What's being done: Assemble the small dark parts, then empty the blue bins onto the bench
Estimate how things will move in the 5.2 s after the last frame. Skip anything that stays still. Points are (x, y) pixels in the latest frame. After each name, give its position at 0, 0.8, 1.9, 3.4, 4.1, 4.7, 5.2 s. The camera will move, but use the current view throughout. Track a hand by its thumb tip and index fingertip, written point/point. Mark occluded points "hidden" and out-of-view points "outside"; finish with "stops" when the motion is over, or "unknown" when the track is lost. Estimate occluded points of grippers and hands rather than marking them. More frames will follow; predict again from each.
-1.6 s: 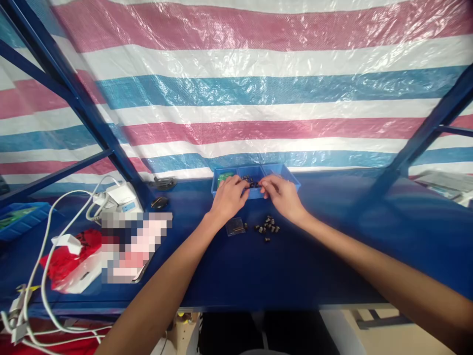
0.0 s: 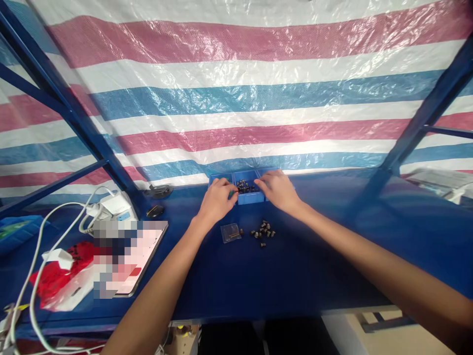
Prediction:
left hand: (237, 192)/(239, 190) (237, 195)/(242, 193) (238, 197)/(244, 191) (254, 210)/(256, 201) (253, 203)/(258, 200) (256, 204)/(258, 197) (255, 199)/(255, 204)
right hand: (256, 180)/(258, 186) (268, 193)/(266, 194) (267, 194)/(263, 193) (255, 204)/(254, 209) (255, 205)/(257, 205) (256, 201)/(257, 203) (255, 203)/(255, 207)

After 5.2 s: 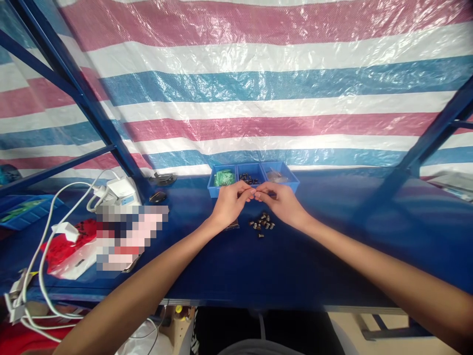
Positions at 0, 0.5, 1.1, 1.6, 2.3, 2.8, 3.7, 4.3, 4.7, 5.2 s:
small dark part: hidden hidden hidden hidden hidden hidden hidden (253, 200) (253, 199) (252, 212)
left hand: (255, 189)/(255, 195) (236, 182)/(242, 179) (237, 184)/(243, 185) (240, 187)/(244, 186) (249, 198)/(253, 200) (252, 204)/(251, 208) (255, 200)/(250, 203) (252, 193)/(252, 195) (252, 196)/(249, 197) (254, 192)/(251, 201)
right hand: (255, 194)/(255, 198) (258, 172)/(253, 171) (270, 183)/(268, 186) (270, 183)/(268, 187) (266, 214)/(263, 218) (263, 209)/(263, 216) (257, 193)/(253, 195) (255, 194)/(256, 200) (254, 194)/(255, 198) (257, 193)/(253, 190)

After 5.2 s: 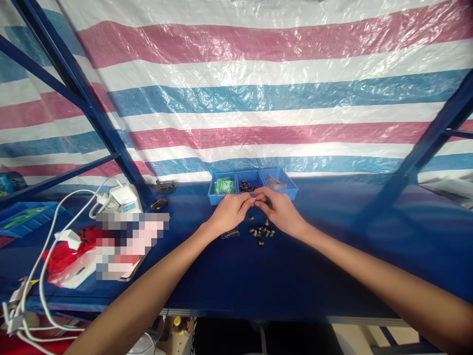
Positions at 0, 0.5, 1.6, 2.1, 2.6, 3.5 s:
left hand: (254, 199)/(251, 208) (248, 204)/(248, 206) (252, 214)/(249, 215) (261, 213)/(255, 208) (262, 213)/(254, 207) (259, 208)/(261, 204)
right hand: (257, 201)/(252, 198) (259, 180)/(254, 180) (261, 211)/(257, 219) (256, 209)/(257, 217) (254, 205)/(256, 214) (254, 204)/(258, 209)

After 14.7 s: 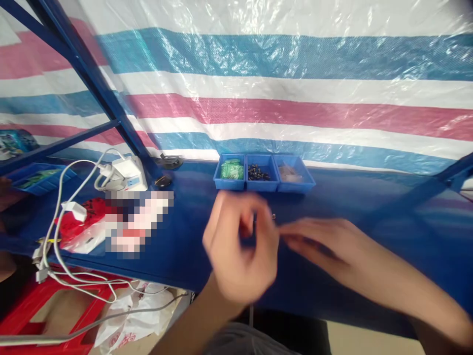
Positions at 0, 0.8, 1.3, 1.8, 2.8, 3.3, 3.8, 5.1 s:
small clear plastic bag: hidden hidden (278, 187) (273, 187) (266, 193) (268, 192) (288, 173) hidden
left hand: (260, 225)/(265, 220) (237, 218)/(235, 215) (280, 186)/(284, 183) (292, 155)/(296, 156) (263, 196)/(269, 187) (265, 198)/(272, 193) (259, 192)/(266, 183) (258, 198)/(260, 198)
right hand: (300, 254)/(287, 248) (274, 205)/(264, 201) (280, 195)/(280, 196) (273, 193)/(280, 185) (269, 199)/(268, 203) (272, 198)/(270, 201) (300, 175)/(292, 170) (275, 216)/(271, 219)

